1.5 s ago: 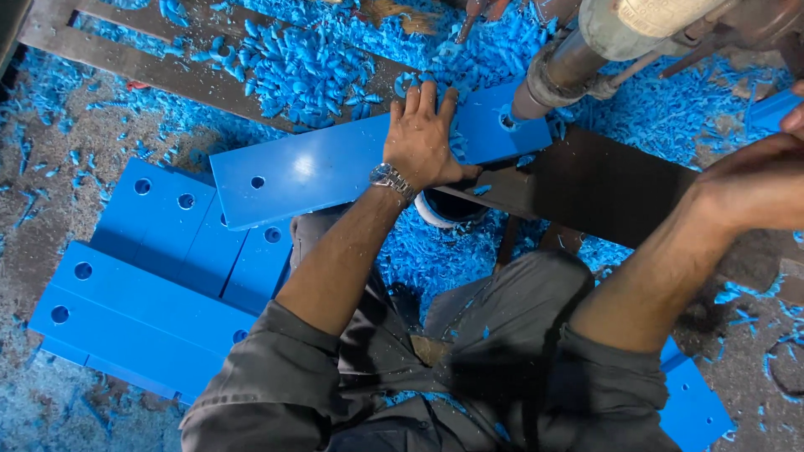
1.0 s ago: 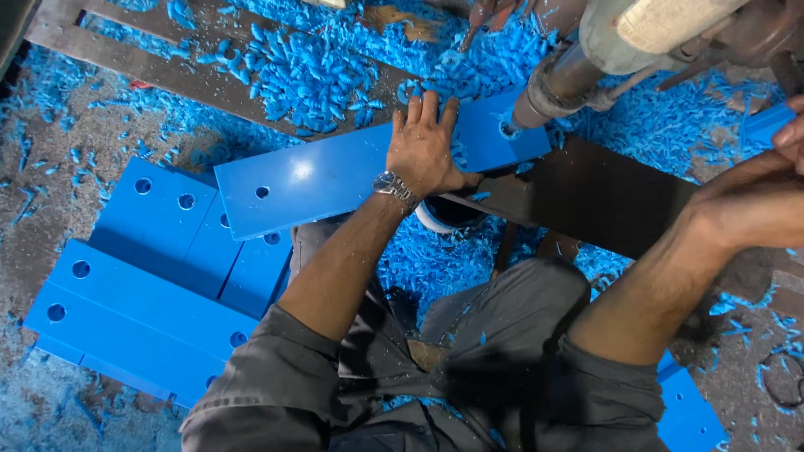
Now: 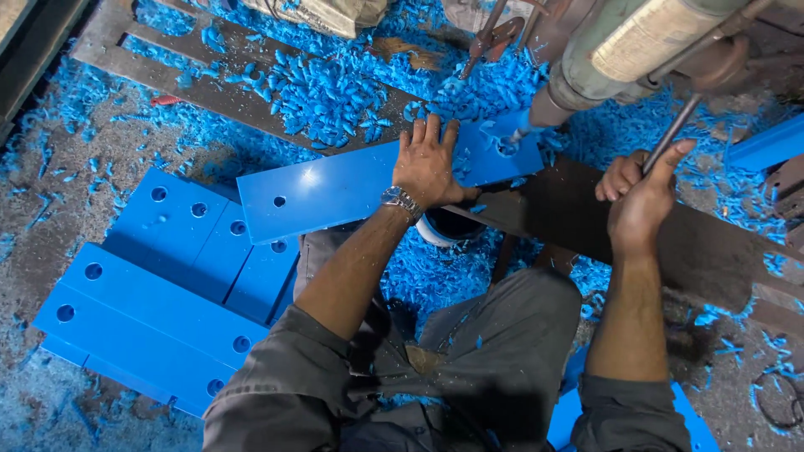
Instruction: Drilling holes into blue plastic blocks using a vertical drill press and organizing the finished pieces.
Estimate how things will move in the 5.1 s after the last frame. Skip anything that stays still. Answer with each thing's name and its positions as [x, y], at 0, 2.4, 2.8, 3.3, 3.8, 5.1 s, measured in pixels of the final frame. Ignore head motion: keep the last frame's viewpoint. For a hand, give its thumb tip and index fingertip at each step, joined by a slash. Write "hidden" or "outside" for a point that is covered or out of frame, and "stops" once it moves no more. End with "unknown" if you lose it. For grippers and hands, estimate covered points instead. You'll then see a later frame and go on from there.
long blue plastic block with two holes: [387, 178] [438, 242] [445, 245] [421, 241] [395, 243] [415, 262]
spoked metal drill press feed handle: [711, 70] hidden [660, 25] stops
left hand: [473, 199]/[451, 121] [429, 223]/[426, 201] [446, 241]/[449, 213] [468, 257]/[463, 225] [475, 263]/[476, 223] [505, 276]/[499, 239]
right hand: [689, 141]/[640, 179] [478, 265]/[492, 266] [486, 266]/[498, 264] [514, 284]/[522, 283] [483, 280]/[479, 276] [599, 309]/[605, 306]

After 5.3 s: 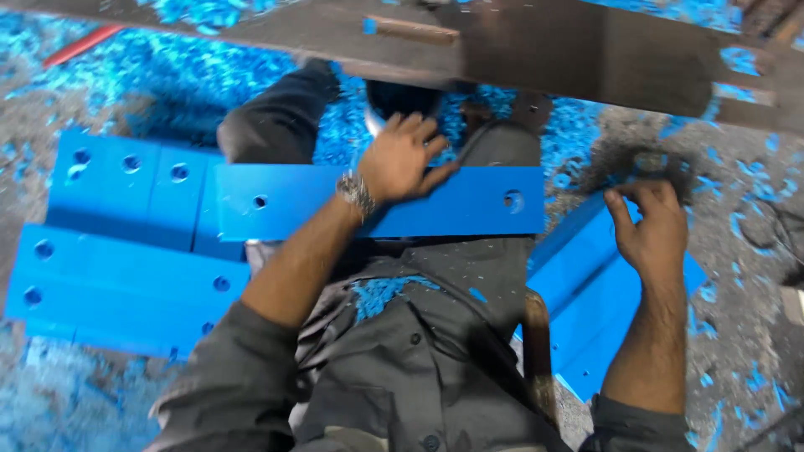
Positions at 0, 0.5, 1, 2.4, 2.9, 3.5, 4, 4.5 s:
long blue plastic block with two holes: [381, 203] [362, 213] [375, 200] [295, 173] [281, 179] [290, 174] [311, 116] [317, 107]
left hand: [446, 164]/[431, 141] [262, 168]/[252, 176] [149, 206]/[132, 193] [335, 192]/[308, 113] [338, 182]/[320, 105] [348, 175]/[328, 100] [375, 118]/[361, 39] [403, 94]/[382, 7]
right hand: [609, 196]/[620, 194] [419, 183]/[427, 167] [326, 201]/[361, 172] [362, 144]/[348, 149] outside outside outside outside

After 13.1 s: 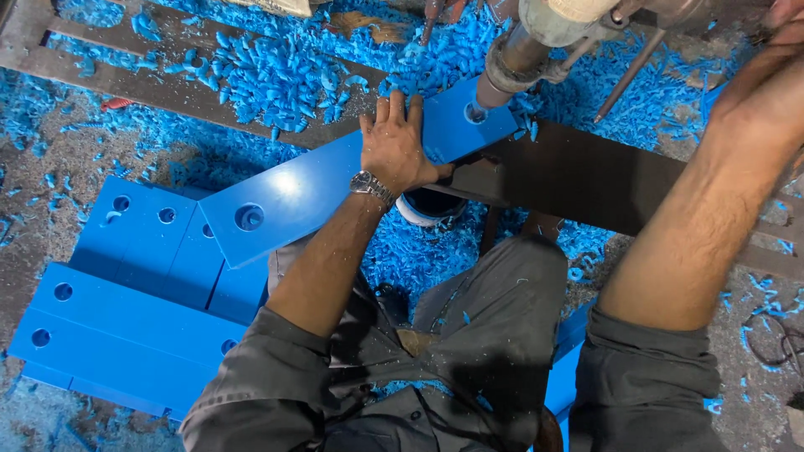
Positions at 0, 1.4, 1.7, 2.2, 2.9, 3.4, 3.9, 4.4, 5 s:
right hand: outside/[794, 45] outside/[785, 47] [798, 31]/[770, 55] outside/[767, 62] [800, 61]/[772, 71] [801, 70]/[765, 76] outside/[764, 93] outside/[756, 93] [800, 85]/[754, 94]

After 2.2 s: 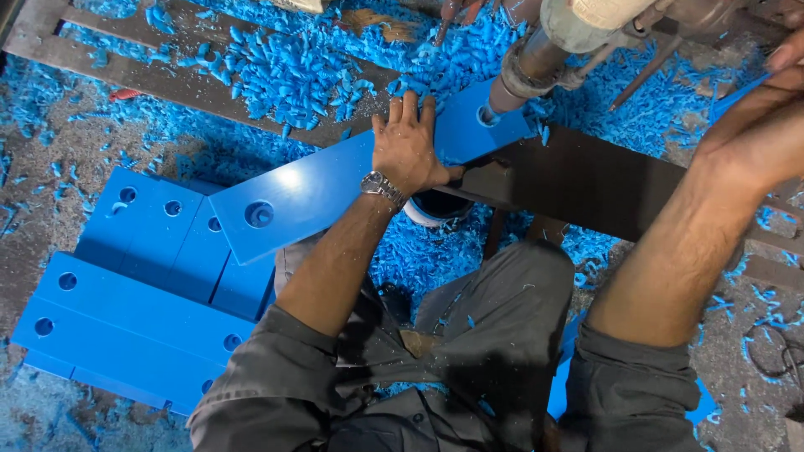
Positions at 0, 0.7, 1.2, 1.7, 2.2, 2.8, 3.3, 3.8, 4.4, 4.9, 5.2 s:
spoked metal drill press feed handle: [699, 18] [699, 27] [695, 23] [700, 26] [698, 26] [699, 22] [710, 19] [712, 19] [704, 10] [696, 26] [691, 34]
right hand: outside/[780, 74] outside/[786, 83] outside/[778, 88] outside/[778, 105] outside/[769, 105] outside/[767, 106] outside/[768, 125] outside/[761, 137] [800, 98]/[751, 92] unknown

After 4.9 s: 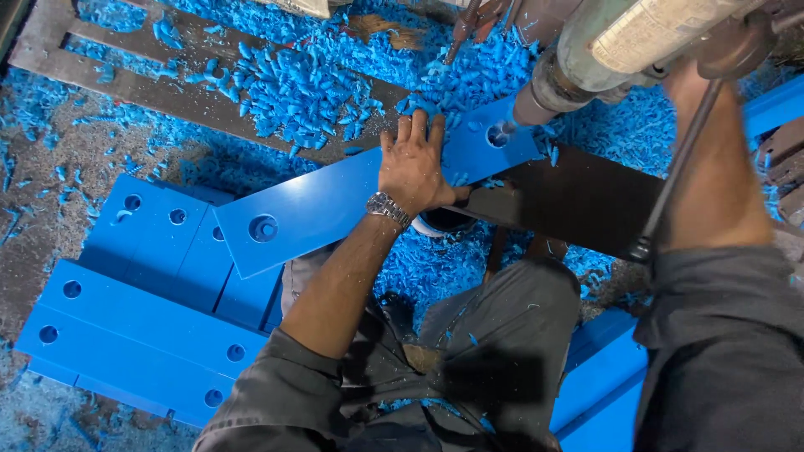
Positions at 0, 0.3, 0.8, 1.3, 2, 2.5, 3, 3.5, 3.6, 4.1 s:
long blue plastic block with two holes: [374, 186] [371, 192] [369, 274] [403, 338] [403, 337] stops
spoked metal drill press feed handle: [717, 50] [711, 57] [641, 112] hidden hidden hidden hidden hidden hidden hidden
left hand: [466, 196]/[438, 114] [463, 202]/[435, 121] [453, 305]/[447, 223] [472, 392]/[493, 314] [477, 391]/[496, 311] [477, 391]/[499, 310] [479, 387]/[500, 306] [496, 397]/[500, 308] stops

